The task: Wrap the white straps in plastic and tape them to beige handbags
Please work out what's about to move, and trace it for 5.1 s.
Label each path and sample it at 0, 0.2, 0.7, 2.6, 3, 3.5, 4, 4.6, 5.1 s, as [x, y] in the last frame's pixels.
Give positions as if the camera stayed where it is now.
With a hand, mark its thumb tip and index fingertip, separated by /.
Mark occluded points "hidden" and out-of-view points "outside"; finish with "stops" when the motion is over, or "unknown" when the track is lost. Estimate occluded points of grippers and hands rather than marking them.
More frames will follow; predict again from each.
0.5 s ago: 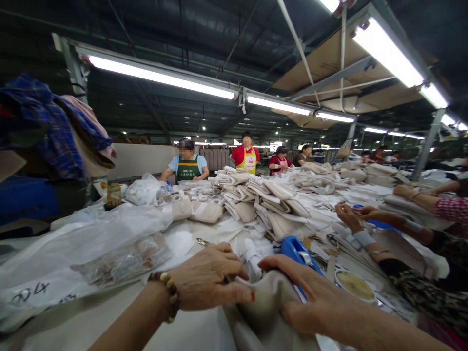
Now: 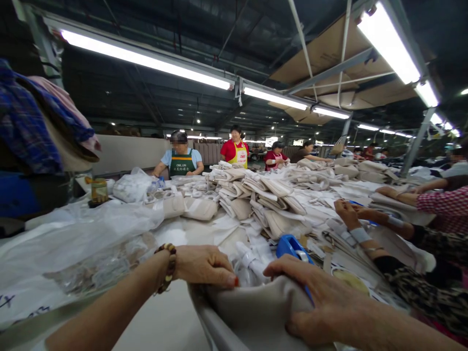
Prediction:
beige handbag with wrapped straps: [256, 314] [255, 312] [264, 314] [249, 317] [267, 309] [267, 307] [265, 314] [262, 330] outside
left hand: [242, 288]/[241, 293] [240, 294]/[242, 294] [249, 299]/[236, 294] [259, 312]/[249, 306] [252, 287]/[240, 297] [243, 282]/[234, 298] [253, 281]/[239, 288] [251, 292]/[243, 293] [230, 315]/[221, 312]

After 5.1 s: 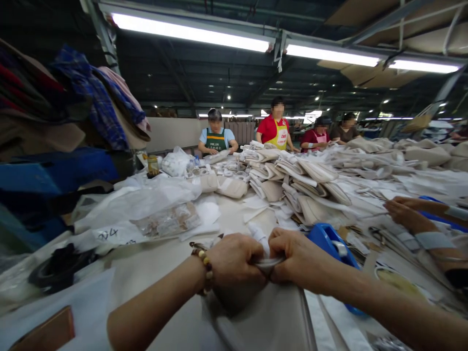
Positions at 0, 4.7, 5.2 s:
beige handbag with wrapped straps: [265, 307] [240, 335] outside
right hand: [275, 278]/[277, 271] [288, 340]/[269, 314] [279, 333]/[269, 321]

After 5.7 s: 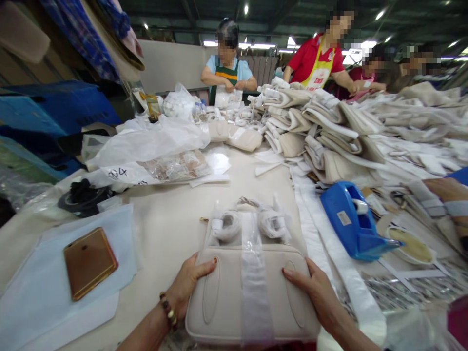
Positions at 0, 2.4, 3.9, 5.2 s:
beige handbag with wrapped straps: [252, 288] [250, 259] hidden [247, 261]
left hand: [222, 262]/[219, 251] [224, 215]/[219, 216] unknown

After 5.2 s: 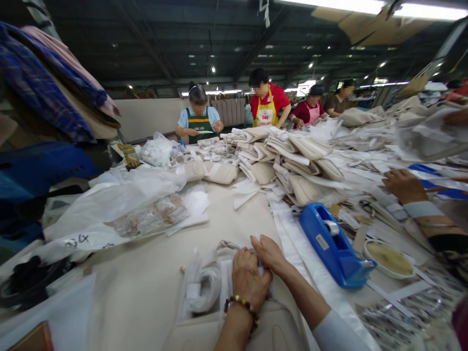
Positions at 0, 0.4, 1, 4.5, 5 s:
beige handbag with wrapped straps: [230, 327] [232, 324] [229, 315] [229, 323] [229, 323]
left hand: [262, 266]/[261, 260] [261, 264]/[260, 258] [229, 247]/[237, 240] unknown

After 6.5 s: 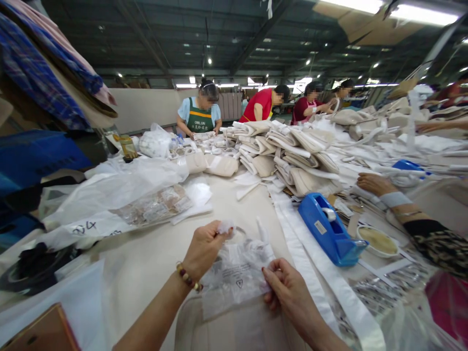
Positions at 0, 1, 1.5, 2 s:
small clear printed plastic bag: [235, 275] [242, 288] [246, 295] [248, 279]
right hand: [262, 266]/[269, 276] [361, 260]/[351, 250] [388, 246]/[385, 248] [395, 241]/[391, 249]

